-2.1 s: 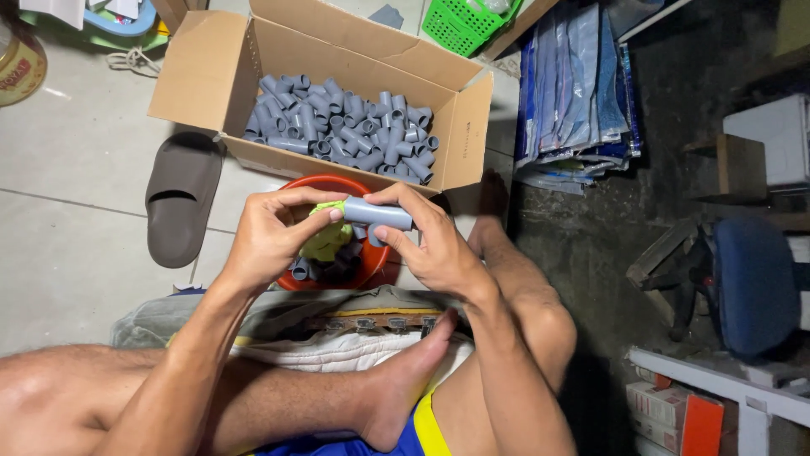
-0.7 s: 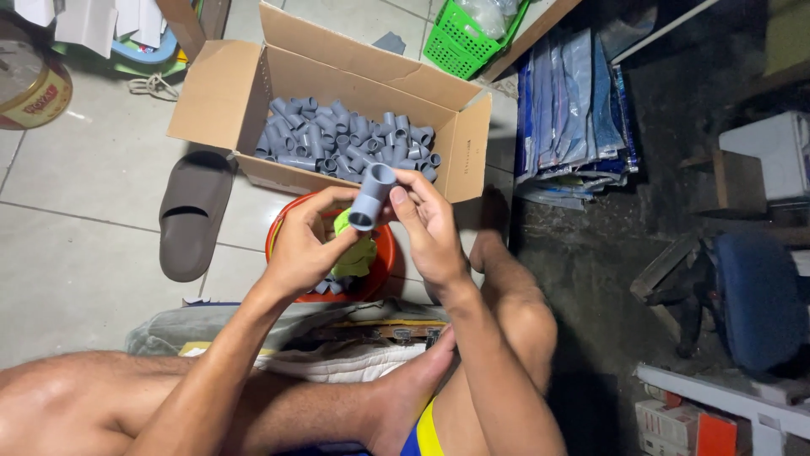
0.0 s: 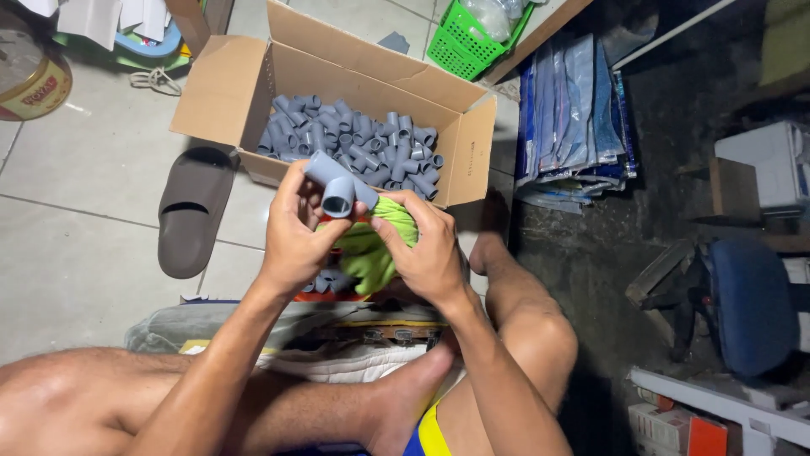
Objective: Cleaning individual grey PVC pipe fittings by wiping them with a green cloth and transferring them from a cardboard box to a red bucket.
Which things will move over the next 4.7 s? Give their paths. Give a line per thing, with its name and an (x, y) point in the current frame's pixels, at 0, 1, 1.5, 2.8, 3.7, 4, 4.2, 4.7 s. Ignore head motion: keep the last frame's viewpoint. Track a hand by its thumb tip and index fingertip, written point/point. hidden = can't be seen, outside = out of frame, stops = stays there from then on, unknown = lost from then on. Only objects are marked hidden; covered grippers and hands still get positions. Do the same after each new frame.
green cloth: (377, 243) (370, 226) (380, 238) (364, 256) (376, 241) (365, 246) (357, 248) (410, 254)
grey PVC tee fitting: (339, 185) (325, 185) (343, 200) (347, 218) (349, 214) (328, 213) (326, 214) (365, 215)
left hand: (362, 209)/(339, 171) (328, 210)/(318, 171) (352, 227)/(339, 187) (358, 241)/(351, 201) (373, 231)/(365, 201) (351, 222)/(340, 202) (355, 227)/(333, 208) (381, 232)/(377, 209)
right hand: (372, 219)/(373, 200) (358, 217)/(353, 201) (388, 213)/(385, 197) (368, 226)/(381, 215) (381, 231)/(382, 211) (359, 226)/(349, 219) (364, 223)/(350, 218) (400, 234)/(411, 214)

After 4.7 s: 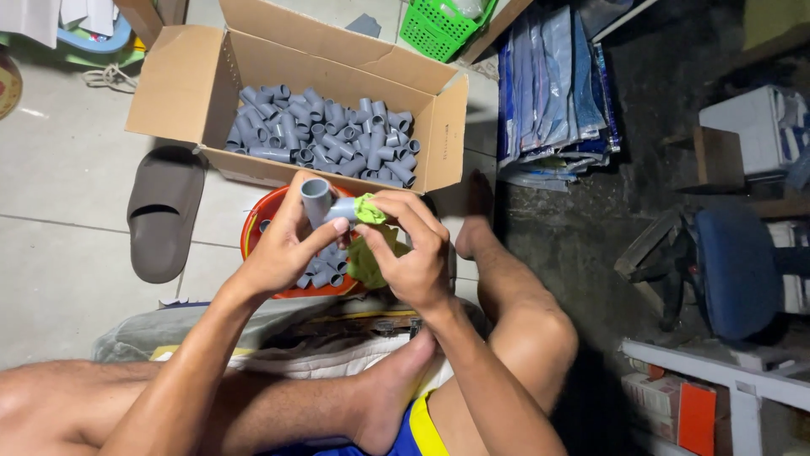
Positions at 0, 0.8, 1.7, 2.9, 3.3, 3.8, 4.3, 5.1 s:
green cloth: (370, 243) (351, 274) (344, 207) (351, 266) (323, 213) (337, 249) (359, 229) (361, 245)
grey PVC tee fitting: (324, 205) (347, 247) (313, 195) (331, 236) (299, 187) (317, 217) (328, 203) (327, 206)
left hand: (342, 222)/(336, 198) (338, 244)/(345, 230) (307, 212)/(321, 174) (314, 242)/(328, 224) (301, 205)/(304, 171) (310, 234)/(319, 202) (329, 223)/(343, 182) (331, 231)/(336, 180)
right hand: (358, 223)/(367, 201) (371, 239)/(357, 239) (342, 193)/(343, 181) (345, 240)/(347, 224) (318, 213)/(331, 169) (341, 213)/(337, 205) (339, 225)/(365, 181) (366, 205)/(361, 199)

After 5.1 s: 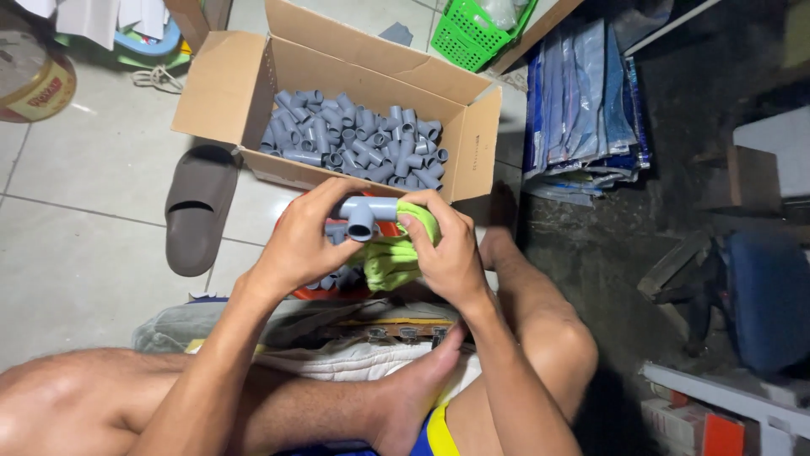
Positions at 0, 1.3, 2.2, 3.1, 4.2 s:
green cloth: (396, 253) (396, 239) (401, 217) (381, 237) (378, 236)
grey PVC tee fitting: (363, 213) (378, 202) (374, 210) (372, 198) (375, 213)
left hand: (365, 238)/(375, 188) (370, 211)/(382, 187) (381, 219)/(384, 194) (366, 209)/(387, 176) (380, 220)/(379, 196)
right hand: (403, 214)/(398, 208) (401, 212)/(393, 209) (400, 205)/(396, 193) (386, 216)/(381, 202) (389, 230)/(390, 204)

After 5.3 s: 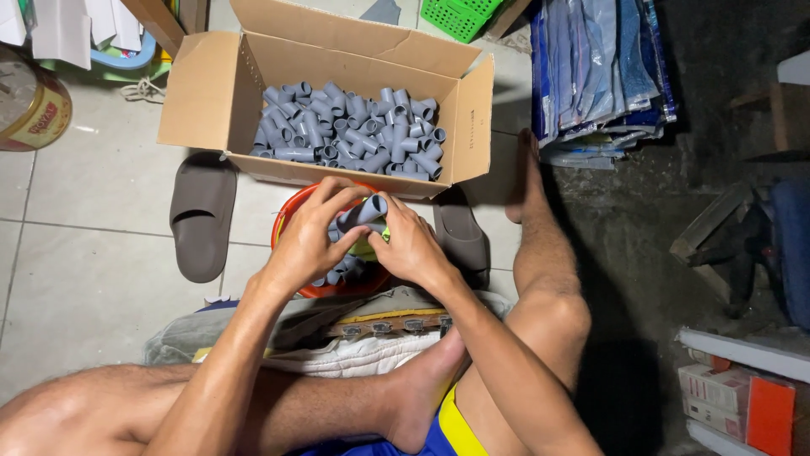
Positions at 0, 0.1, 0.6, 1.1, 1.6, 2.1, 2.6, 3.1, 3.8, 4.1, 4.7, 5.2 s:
green cloth: (372, 239) (364, 233) (362, 251) (373, 201) (361, 258) (356, 240) (358, 219) (355, 212) (357, 210) (372, 207) (577, 188) (550, 186)
grey PVC tee fitting: (363, 213) (368, 209) (370, 226) (363, 217) (367, 222) (365, 217) (331, 182) (333, 202) (336, 203) (307, 183) (320, 199) hidden
left hand: (367, 233)/(372, 193) (362, 226)/(354, 187) (352, 235)/(371, 207) (360, 230)/(352, 215) (345, 225)/(371, 202) (346, 223)/(357, 204) (349, 199)/(339, 178) (336, 204)/(340, 167) (326, 187)/(341, 160) (314, 171)/(309, 146) (317, 212)/(316, 193) (330, 219)/(344, 205)
right hand: (378, 233)/(375, 201) (389, 233)/(384, 202) (378, 250)/(367, 226) (392, 236)/(384, 202) (366, 246)/(351, 216) (363, 245)/(367, 216) (379, 213)/(360, 178) (353, 220)/(341, 197) (360, 205)/(357, 188) (396, 187)/(397, 169) (694, 169)/(681, 179) (632, 159)/(645, 145)

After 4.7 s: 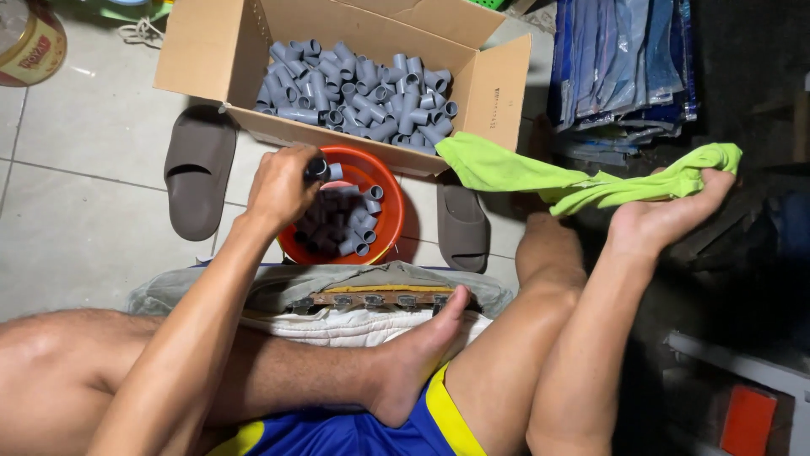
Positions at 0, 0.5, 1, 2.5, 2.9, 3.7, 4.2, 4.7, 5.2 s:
green cloth: (589, 180) (562, 175) (555, 172) (502, 144) (412, 181) (618, 172) (512, 160) (337, 187) (347, 169)
grey PVC tee fitting: hidden hidden hidden (342, 70) (371, 176) (344, 189) (357, 151) (322, 143) (314, 139)
left hand: (318, 183)/(318, 163) (331, 193)/(346, 180) (334, 194)/(348, 183) (343, 84)/(327, 58) (373, 189)/(371, 157) (366, 216)/(338, 179) (369, 144)/(363, 133) (332, 170)/(298, 117) (302, 152)/(302, 108)
right hand: (715, 169)/(700, 177) (652, 152)/(667, 138) (629, 154)/(640, 135) (525, 124)/(544, 105) (417, 161)/(414, 147) (681, 145)/(665, 160) (543, 149)/(557, 118) (352, 172)/(347, 153) (350, 164)/(358, 157)

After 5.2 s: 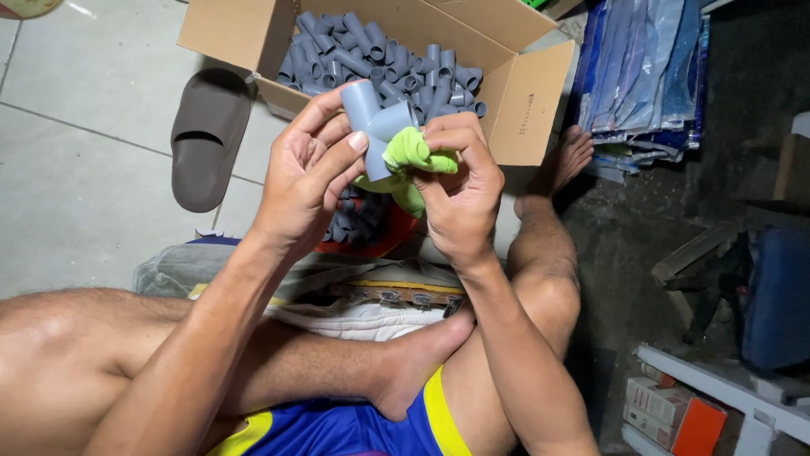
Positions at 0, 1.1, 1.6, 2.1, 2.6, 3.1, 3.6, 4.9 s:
green cloth: (408, 162) (413, 166) (406, 181) (425, 169) (388, 183) (428, 145) (450, 158) (432, 184)
grey PVC tee fitting: (373, 125) (384, 136) (390, 146) (399, 147) (381, 126) (415, 154) (494, 151) (411, 213)
left hand: (363, 138)/(362, 89) (386, 168)/(372, 90) (385, 172)/(387, 120) (391, 171)/(395, 118) (369, 158)/(369, 106) (400, 167)/(403, 104) outside (418, 229)/(417, 137)
right hand: (409, 158)/(423, 152) (418, 160)/(417, 155) (412, 166)/(412, 167) (416, 173)/(421, 177) (395, 168)/(396, 172) (429, 152)/(453, 118) (509, 159)/(526, 123) (449, 211)/(461, 198)

